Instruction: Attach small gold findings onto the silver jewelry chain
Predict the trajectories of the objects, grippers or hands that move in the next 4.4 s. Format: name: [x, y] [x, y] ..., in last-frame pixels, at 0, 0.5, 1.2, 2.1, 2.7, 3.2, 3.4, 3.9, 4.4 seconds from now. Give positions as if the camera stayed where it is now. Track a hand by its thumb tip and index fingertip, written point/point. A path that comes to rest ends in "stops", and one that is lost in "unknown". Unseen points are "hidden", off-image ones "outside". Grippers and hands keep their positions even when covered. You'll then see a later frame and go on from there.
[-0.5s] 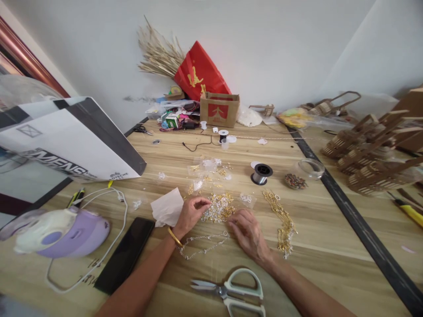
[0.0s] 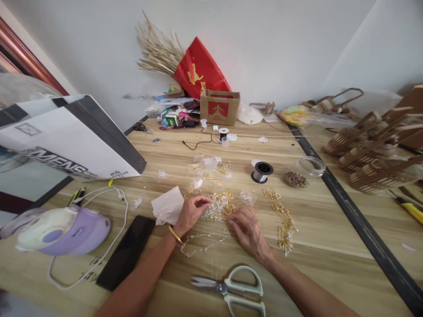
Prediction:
left hand: [211, 203]/[212, 203] [209, 205]/[212, 206] [213, 208]/[218, 206] [212, 207]/[217, 203] [213, 204]/[219, 197] [216, 208]/[223, 202] [215, 203]/[219, 200] [210, 200]/[212, 204] [206, 197]/[213, 197]

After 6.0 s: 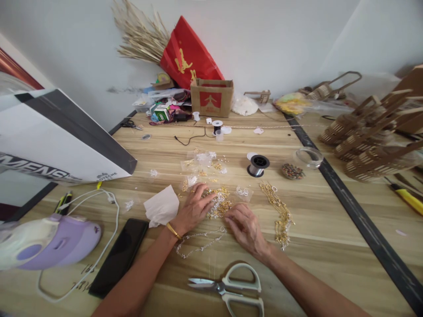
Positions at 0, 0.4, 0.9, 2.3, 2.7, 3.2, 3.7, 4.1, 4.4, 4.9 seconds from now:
small gold finding: hidden hidden hidden hidden [217, 199] [219, 207] [223, 214] stops
left hand: [213, 203]/[219, 196] [213, 203]/[217, 200] [211, 200]/[216, 199] [219, 195]/[217, 201] [216, 197]/[217, 202] [221, 209]/[218, 209] [225, 216]/[223, 217] stops

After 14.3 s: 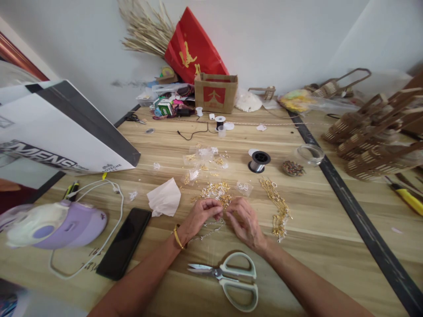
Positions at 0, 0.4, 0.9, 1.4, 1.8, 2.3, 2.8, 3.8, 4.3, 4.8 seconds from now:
right hand: [228, 214]/[225, 214] [228, 214]/[225, 215] [228, 214]/[225, 215] [228, 214]/[225, 214] [227, 215]/[224, 214] [227, 214]/[224, 213] [228, 213]/[224, 211] [226, 213]/[222, 212] [225, 215]/[224, 211] [231, 217]/[232, 208]

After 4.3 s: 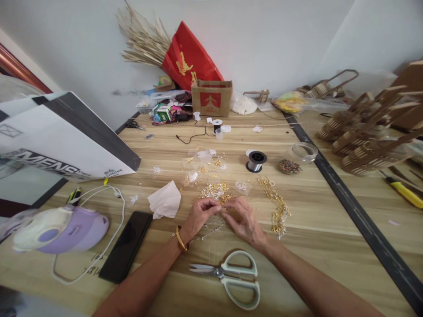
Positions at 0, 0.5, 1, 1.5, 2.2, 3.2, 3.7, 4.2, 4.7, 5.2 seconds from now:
left hand: [223, 208]/[221, 211] [222, 206]/[219, 209] [224, 207]/[221, 211] [224, 206]/[222, 211] [217, 196]/[216, 199] [216, 188]/[218, 191] [212, 187]/[216, 189] [218, 186]/[220, 190] [219, 186]/[220, 191] [214, 187]/[215, 191]
right hand: [224, 213]/[223, 210] [230, 215]/[230, 206] [227, 210]/[224, 211] [228, 209]/[224, 209] stops

